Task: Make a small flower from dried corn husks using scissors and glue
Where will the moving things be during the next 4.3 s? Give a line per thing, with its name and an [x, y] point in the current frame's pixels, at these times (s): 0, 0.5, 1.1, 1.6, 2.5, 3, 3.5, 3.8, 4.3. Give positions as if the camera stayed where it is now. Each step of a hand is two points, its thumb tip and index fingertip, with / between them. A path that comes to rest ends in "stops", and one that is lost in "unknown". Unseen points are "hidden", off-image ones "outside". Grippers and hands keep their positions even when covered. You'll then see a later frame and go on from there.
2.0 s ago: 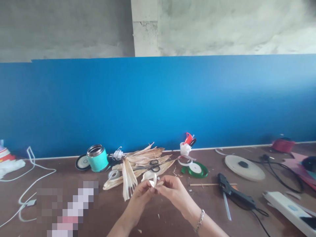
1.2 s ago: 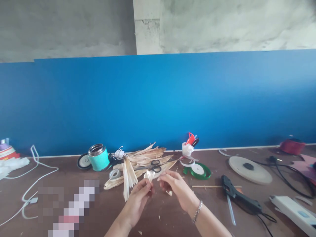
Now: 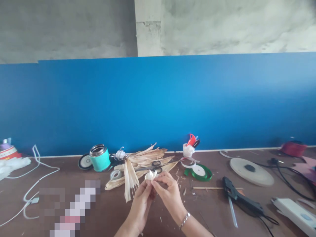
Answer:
small corn husk flower: [151, 176] [152, 176] [151, 177] [150, 178] [154, 179] [156, 173] stops
black hot glue gun: [239, 196] [239, 196] [239, 196] [239, 196] [233, 193] [217, 179] [171, 181] stops
left hand: [152, 183]/[152, 189] [153, 184]/[153, 189] [158, 187]/[153, 185] [155, 186]/[152, 188] [160, 185]/[158, 188] [159, 178]/[159, 183] [156, 174]/[156, 179] [157, 175]/[157, 179] [158, 177]/[158, 180]
right hand: [153, 181]/[152, 184] [156, 182]/[153, 187] [155, 183]/[152, 188] [153, 185]/[152, 185] [247, 202]/[237, 191] [206, 179]/[205, 178] [171, 184]/[172, 188] stops

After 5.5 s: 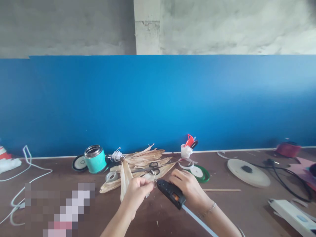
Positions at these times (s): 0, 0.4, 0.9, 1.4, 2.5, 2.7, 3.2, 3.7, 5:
small corn husk flower: [154, 176] [151, 170] [169, 196] [140, 162] [142, 162] [145, 165] [147, 166] [147, 167] [150, 171]
black hot glue gun: [171, 192] [173, 191] [179, 176] [214, 188] [233, 198] stops
cut corn husk petal: hidden hidden hidden hidden [150, 189] [152, 175] [156, 169] [156, 168] hidden
left hand: [154, 181]/[153, 191] [152, 176]/[152, 184] [169, 202]/[169, 207] [144, 168]/[143, 170] [144, 168]/[144, 170] [146, 171]/[146, 174] [150, 172]/[149, 179] [151, 172]/[150, 183] [151, 177]/[151, 185]
right hand: [172, 187]/[171, 187] [175, 185]/[174, 184] [185, 182]/[178, 176] [227, 196]/[211, 183] [158, 186]/[153, 189] [156, 178]/[152, 179] [158, 166]/[160, 169] [156, 166]/[160, 170] [156, 172]/[155, 178]

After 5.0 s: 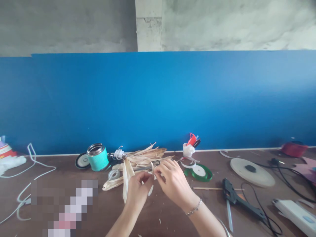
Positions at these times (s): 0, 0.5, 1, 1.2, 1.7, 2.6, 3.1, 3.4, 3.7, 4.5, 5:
small corn husk flower: [153, 170] [153, 169] [151, 169] [153, 170] [154, 171] [150, 166] [145, 163] [143, 163] [142, 162] [145, 164] [149, 170]
cut corn husk petal: [151, 190] [151, 190] [151, 190] [151, 190] [151, 190] [151, 190] hidden hidden hidden [151, 169] hidden
left hand: [153, 176]/[154, 184] [153, 174]/[154, 181] [149, 172]/[152, 172] [151, 173]/[154, 173] [152, 175]/[156, 173] [152, 172]/[151, 177] [148, 169]/[147, 173] [146, 169]/[146, 170] [146, 168]/[145, 170] [146, 171]/[146, 173] [145, 174]/[148, 174]
right hand: [158, 170]/[158, 177] [158, 170]/[155, 170] [156, 173]/[155, 174] [155, 172]/[159, 176] [154, 173]/[156, 176] [155, 175]/[153, 170] [149, 192]/[150, 196] [149, 193]/[151, 195] [148, 193]/[150, 194] [154, 171]/[151, 174] [152, 175]/[152, 179]

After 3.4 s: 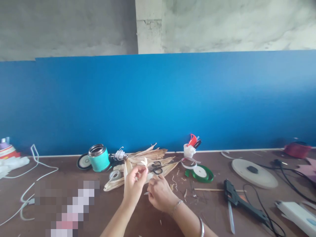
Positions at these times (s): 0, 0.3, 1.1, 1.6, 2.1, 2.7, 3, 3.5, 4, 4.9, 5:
small corn husk flower: [144, 163] [143, 163] [146, 165] [150, 170] [150, 172] [151, 169] [151, 170] [145, 166] [147, 164] [147, 169] [147, 169]
left hand: [147, 169]/[146, 170] [146, 169]/[146, 171] [146, 171]/[147, 174] [146, 175]/[148, 175] [147, 177]/[149, 177] [148, 174]/[149, 174] [147, 176]/[149, 176] [146, 173]/[146, 176] [151, 171]/[149, 173] [148, 170]/[147, 174] [148, 171]/[147, 175]
right hand: [150, 194]/[152, 196] [149, 194]/[151, 195] [154, 171]/[152, 174] [153, 176]/[152, 179] [156, 176]/[155, 180] [154, 175]/[151, 177] [155, 177]/[154, 180] [155, 178]/[150, 176] [154, 173]/[154, 176] [155, 172]/[155, 168] [154, 174]/[152, 169]

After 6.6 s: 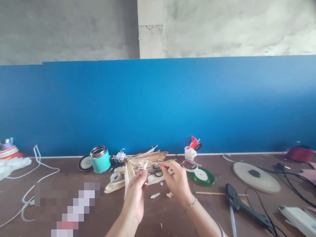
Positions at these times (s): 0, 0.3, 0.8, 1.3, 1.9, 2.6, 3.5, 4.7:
small corn husk flower: [144, 166] [146, 165] [153, 168] [154, 167] [151, 166] [152, 166] [152, 166] [156, 169]
black hot glue gun: [241, 203] [241, 203] [233, 198] [236, 174] [167, 184] [168, 184] [168, 185] [169, 186]
cut corn husk petal: [158, 165] [158, 202] stops
left hand: [147, 169]/[147, 177] [151, 170]/[149, 173] [157, 175]/[156, 178] [157, 174]/[157, 177] [153, 172]/[154, 176] [153, 172]/[155, 174] [153, 171]/[154, 176] [152, 175]/[154, 182]
right hand: [164, 167]/[159, 168] [165, 194]/[159, 197] [250, 206]/[238, 200] [237, 183]/[235, 177] [169, 189]/[168, 192] [169, 189]/[170, 193] [171, 190]/[169, 192] [171, 191]/[169, 192]

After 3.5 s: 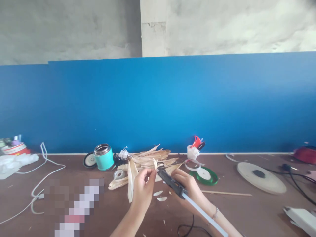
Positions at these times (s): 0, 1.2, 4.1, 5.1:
small corn husk flower: [156, 164] [159, 167] [145, 157] [148, 159]
black hot glue gun: [172, 183] [173, 184] [241, 203] [241, 203]
left hand: [156, 169]/[157, 174] [155, 173]/[157, 179] [147, 163]/[148, 166] [150, 165]/[150, 167]
right hand: [174, 188]/[172, 190] [175, 189]/[173, 190] [194, 188]/[192, 193] [168, 194]/[162, 195]

